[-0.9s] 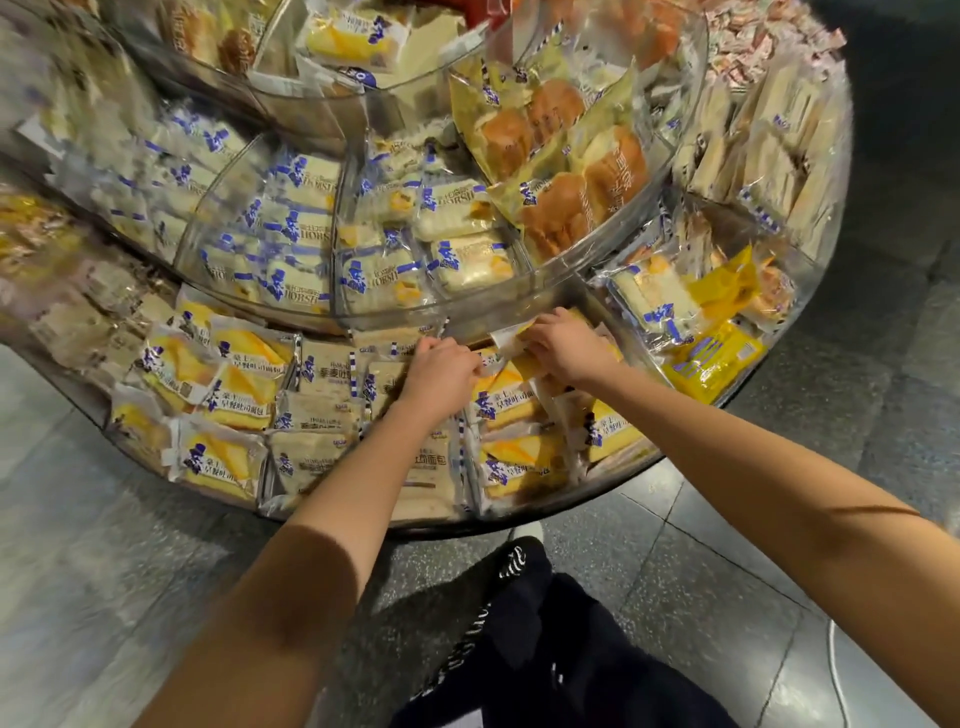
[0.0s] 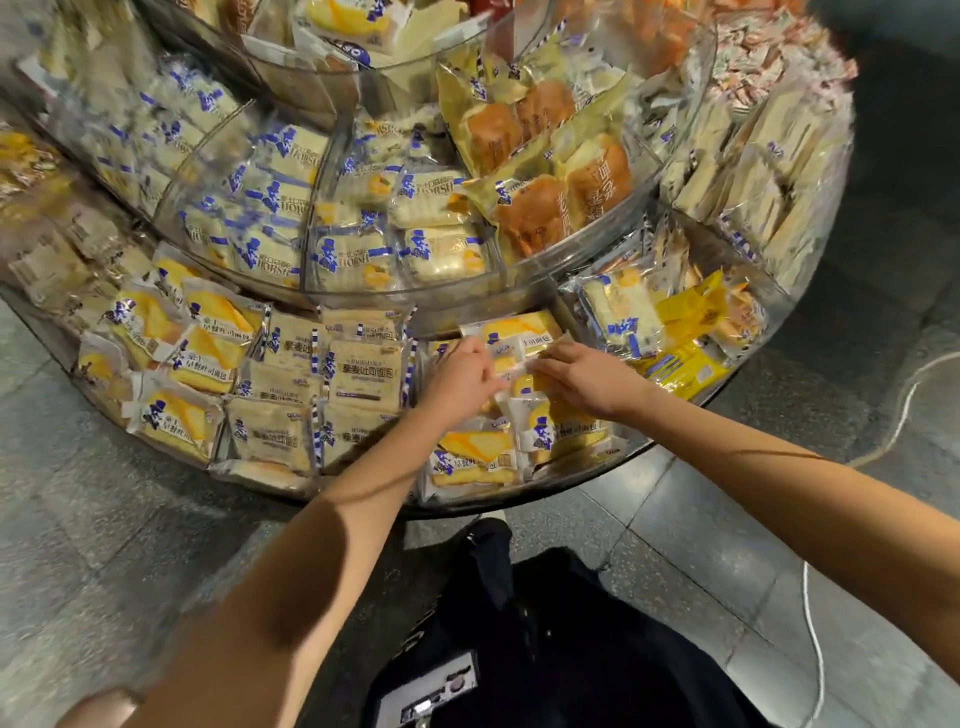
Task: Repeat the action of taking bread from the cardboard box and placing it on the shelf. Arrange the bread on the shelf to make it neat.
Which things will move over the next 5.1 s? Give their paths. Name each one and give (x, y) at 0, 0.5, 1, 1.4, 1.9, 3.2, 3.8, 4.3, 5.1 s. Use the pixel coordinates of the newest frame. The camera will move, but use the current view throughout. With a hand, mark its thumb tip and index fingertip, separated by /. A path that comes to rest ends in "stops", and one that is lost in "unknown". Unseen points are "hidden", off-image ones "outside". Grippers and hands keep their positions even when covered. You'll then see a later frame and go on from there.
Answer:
yellow and white bread packet: (513, 332) (529, 347) (529, 347) (529, 347) hidden hidden hidden hidden hidden
left hand: (508, 380)/(489, 384) (542, 415)/(546, 383) (509, 422)/(496, 372) (230, 556)/(208, 506) outside outside outside outside unknown
right hand: (543, 384)/(530, 359) (579, 429)/(558, 408) (560, 416)/(545, 383) (334, 479)/(306, 441) outside outside outside outside unknown

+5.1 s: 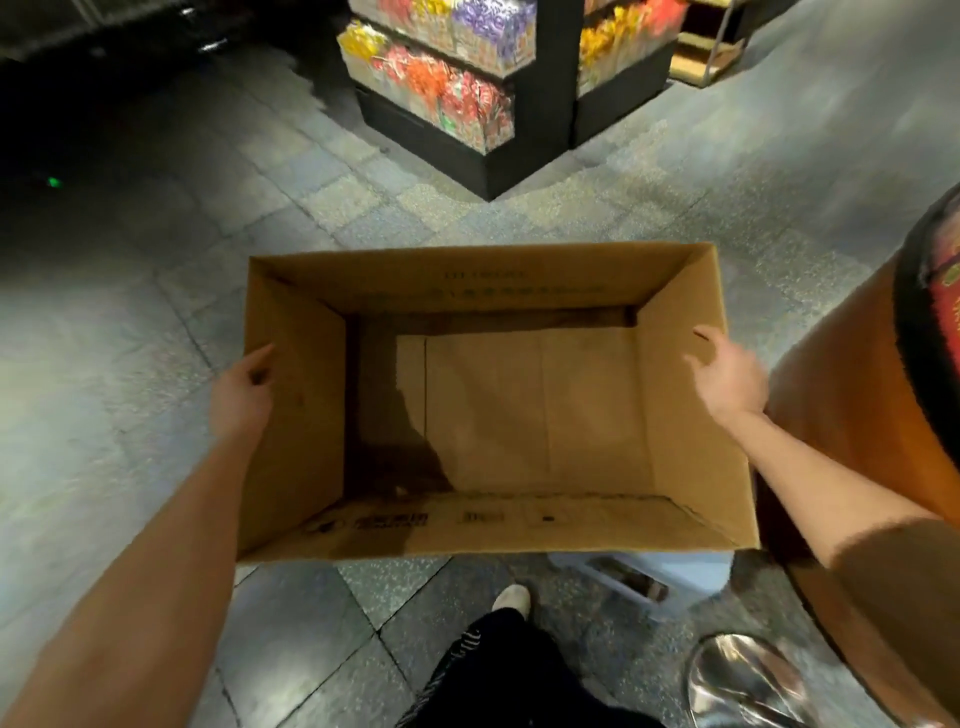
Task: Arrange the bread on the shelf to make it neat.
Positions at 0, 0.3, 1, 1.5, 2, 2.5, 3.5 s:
open brown cardboard box: (492, 402) (379, 443) outside outside outside outside outside
left hand: (270, 379)/(269, 345) (81, 492)/(68, 459) outside outside outside outside outside
right hand: (688, 358)/(696, 332) (543, 334)/(545, 308) (66, 442)/(74, 411) outside outside outside outside

